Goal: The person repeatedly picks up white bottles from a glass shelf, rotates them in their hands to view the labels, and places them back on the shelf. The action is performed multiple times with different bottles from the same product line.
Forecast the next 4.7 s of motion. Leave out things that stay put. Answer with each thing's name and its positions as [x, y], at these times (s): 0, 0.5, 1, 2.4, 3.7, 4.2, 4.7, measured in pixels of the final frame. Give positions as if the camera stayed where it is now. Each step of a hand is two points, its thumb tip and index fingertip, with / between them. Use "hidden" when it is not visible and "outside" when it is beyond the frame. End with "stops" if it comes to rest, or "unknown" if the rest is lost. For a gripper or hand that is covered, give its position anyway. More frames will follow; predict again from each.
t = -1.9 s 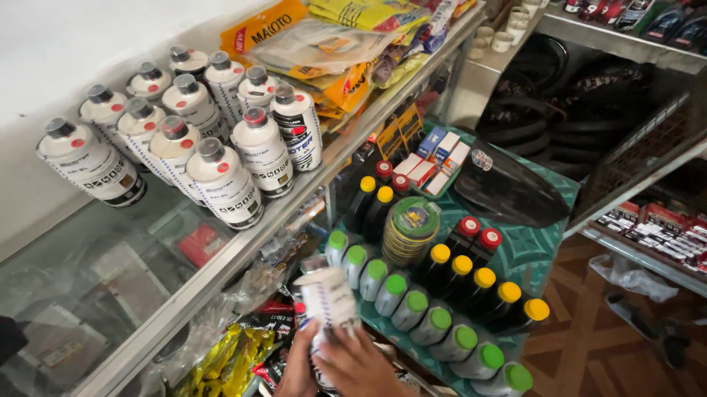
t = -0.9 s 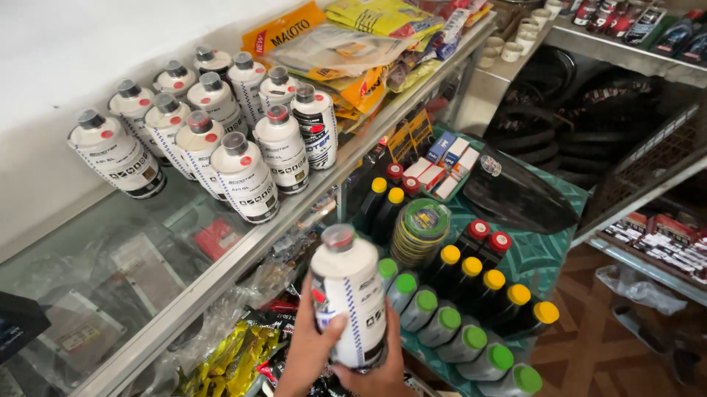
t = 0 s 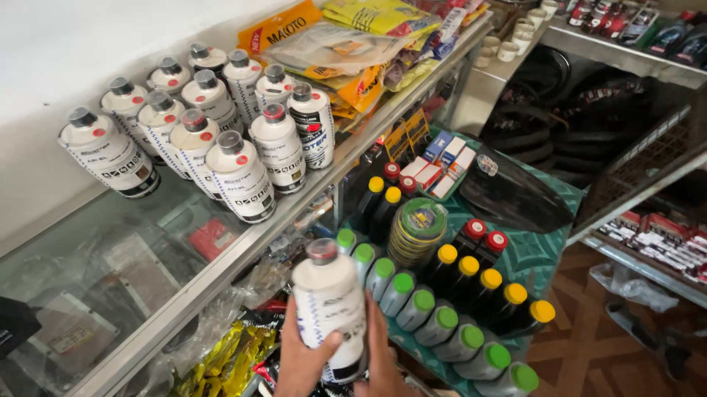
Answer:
white oil bottle with red cap: [330, 312] [327, 315] [350, 319] [319, 313] [334, 341] [332, 342] [329, 335]
left hand: [343, 337]/[304, 287] [328, 335]/[309, 297] [353, 345]/[335, 296] [324, 337]/[296, 287] [358, 365]/[314, 293] [344, 368]/[315, 299] [330, 368]/[313, 305]
right hand: [346, 338]/[363, 292] [352, 357]/[364, 322] [354, 353]/[382, 290] [342, 383]/[356, 325] [342, 360]/[351, 273] [346, 389]/[360, 296] [352, 395]/[365, 335]

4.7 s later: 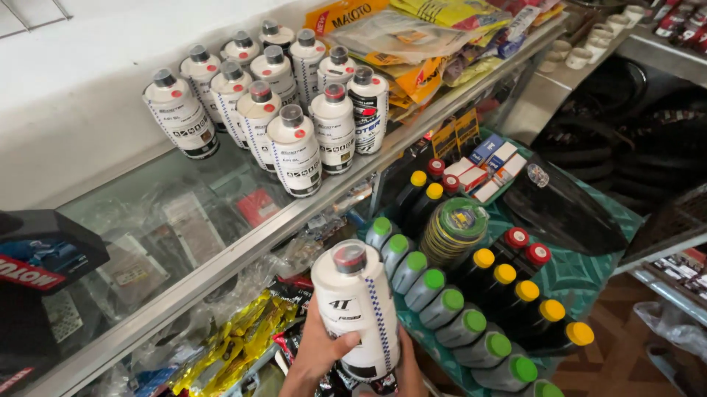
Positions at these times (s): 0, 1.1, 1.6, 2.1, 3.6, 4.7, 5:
white oil bottle with red cap: [357, 312] [360, 319] [351, 319] [349, 295] [389, 290] [262, 326] [313, 348]
small grey wiping cloth: hidden hidden hidden hidden [384, 284] [302, 315] hidden
left hand: [358, 340]/[346, 282] [364, 338]/[346, 284] [345, 329]/[341, 288] [370, 326]/[335, 263] [381, 312]/[363, 266] [257, 368]/[252, 294] [272, 367]/[332, 307]
right hand: [371, 373]/[391, 319] [370, 366]/[394, 297] [375, 364]/[384, 293] [434, 349]/[378, 320] [368, 311]/[371, 284] [312, 330]/[307, 317] [304, 368]/[299, 283]

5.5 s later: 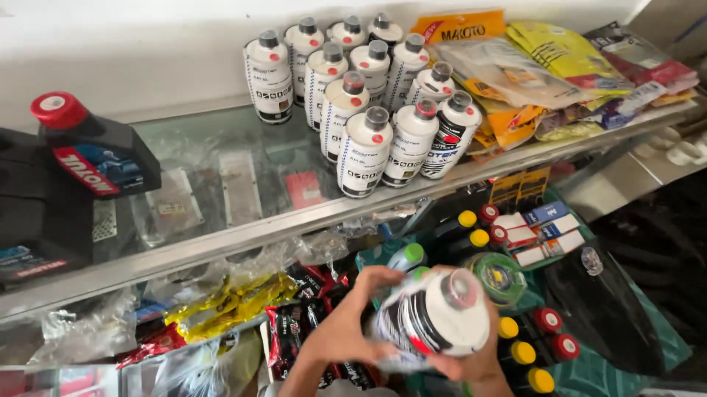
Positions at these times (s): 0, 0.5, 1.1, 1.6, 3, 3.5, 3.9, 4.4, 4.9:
white oil bottle with red cap: [431, 318] [392, 265] [443, 5] [406, 31] [383, 93] stops
white oil bottle with grey cap: [370, 69] [370, 69] hidden hidden [370, 66] [370, 68] [378, 20] [380, 184] [344, 327]
left hand: [399, 354]/[398, 279] [378, 314]/[375, 222] [417, 78]/outside [417, 61]/outside [320, 155]/[319, 139] [264, 248]/[251, 245] [307, 270]/[306, 259] [280, 219]/[318, 152] [305, 377]/[337, 336]
right hand: [412, 360]/[422, 280] [385, 313]/[397, 214] [416, 14]/outside [399, 44]/outside [375, 68]/[368, 18] [360, 71]/[365, 37] [375, 16]/outside [349, 188]/[350, 101] [372, 342]/[387, 278]

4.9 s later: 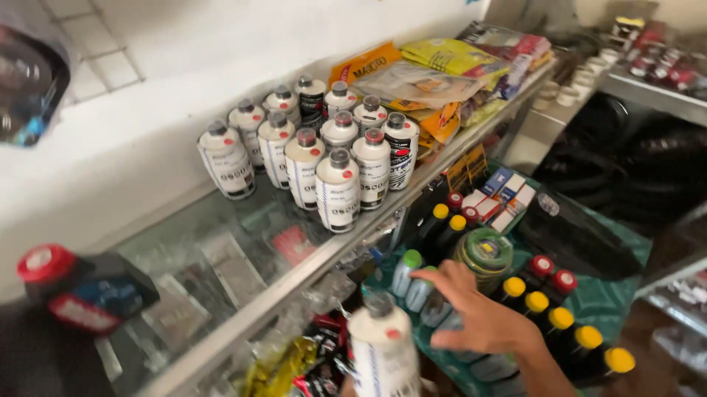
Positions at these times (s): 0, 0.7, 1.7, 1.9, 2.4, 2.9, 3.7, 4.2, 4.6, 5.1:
white oil bottle with grey cap: [384, 353] [425, 389] [327, 392] [321, 384] [352, 375] [395, 383] [410, 340] [394, 351] [429, 379] [437, 338]
left hand: outside/[386, 362] outside/[402, 377] outside/[323, 365] outside/[323, 361] [351, 393]/[347, 360] outside/[378, 362] [435, 372]/[369, 319] [395, 377]/[376, 335] outside/[397, 341] [457, 390]/[395, 305]
right hand: [431, 342]/[413, 280] [474, 389]/[452, 362] outside/[347, 335] outside/[313, 360] outside/[354, 353] [405, 380]/[395, 299] outside/[450, 340] outside/[418, 395] [443, 388]/[445, 288] outside/[473, 337]

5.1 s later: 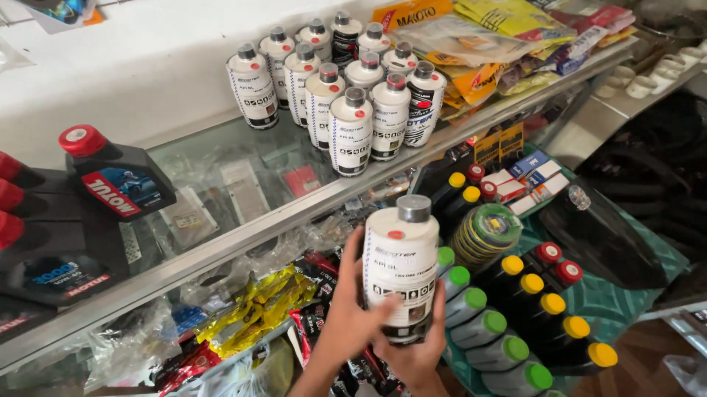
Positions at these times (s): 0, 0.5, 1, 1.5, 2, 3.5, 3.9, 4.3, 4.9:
white oil bottle with grey cap: [400, 272] [389, 296] [396, 308] [396, 287] [415, 284] [417, 272] [371, 281] [363, 268] [386, 273]
left hand: [401, 311]/[369, 235] [399, 316]/[373, 256] [381, 323]/[386, 275] [384, 305]/[381, 250] [427, 310]/[396, 242] [435, 296]/[399, 224] [369, 287]/[349, 254] [387, 298]/[342, 237] [407, 309]/[374, 244]
right hand: [370, 336]/[436, 283] [389, 300]/[410, 229] [414, 302]/[430, 231] [376, 351]/[435, 287] [422, 312]/[456, 245] [422, 324]/[453, 250] [402, 296]/[404, 267] [435, 321]/[377, 292] [390, 298]/[399, 242]

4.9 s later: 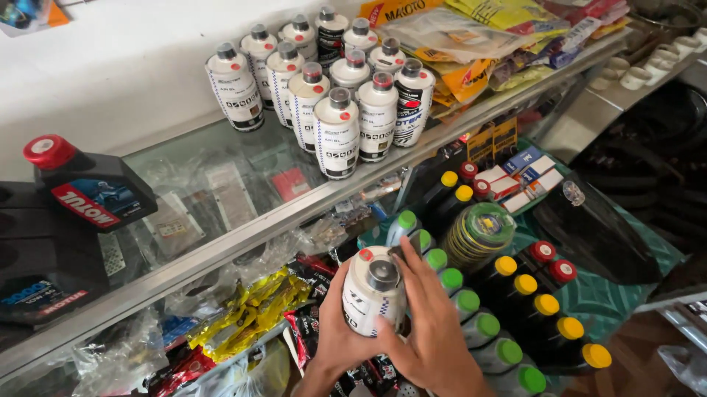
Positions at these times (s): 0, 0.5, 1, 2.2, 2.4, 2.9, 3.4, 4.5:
white oil bottle with grey cap: [373, 293] [381, 302] [396, 282] [304, 270] [267, 234] [240, 139] outside [308, 38]
small grey wiping cloth: [398, 256] [419, 265] [437, 245] hidden hidden [262, 133] hidden hidden
left hand: [396, 330]/[361, 261] [387, 328]/[366, 258] [417, 310]/[374, 257] [272, 288]/[323, 255] [224, 256]/[284, 227] [245, 187]/[231, 112] [253, 77]/outside [231, 50]/[229, 26]
right hand: [377, 323]/[386, 262] [395, 296]/[375, 244] [431, 254]/[422, 235] [291, 257]/[278, 221] [255, 231]/[255, 186] [232, 170]/[238, 93] [243, 31]/outside [302, 48]/[312, 26]

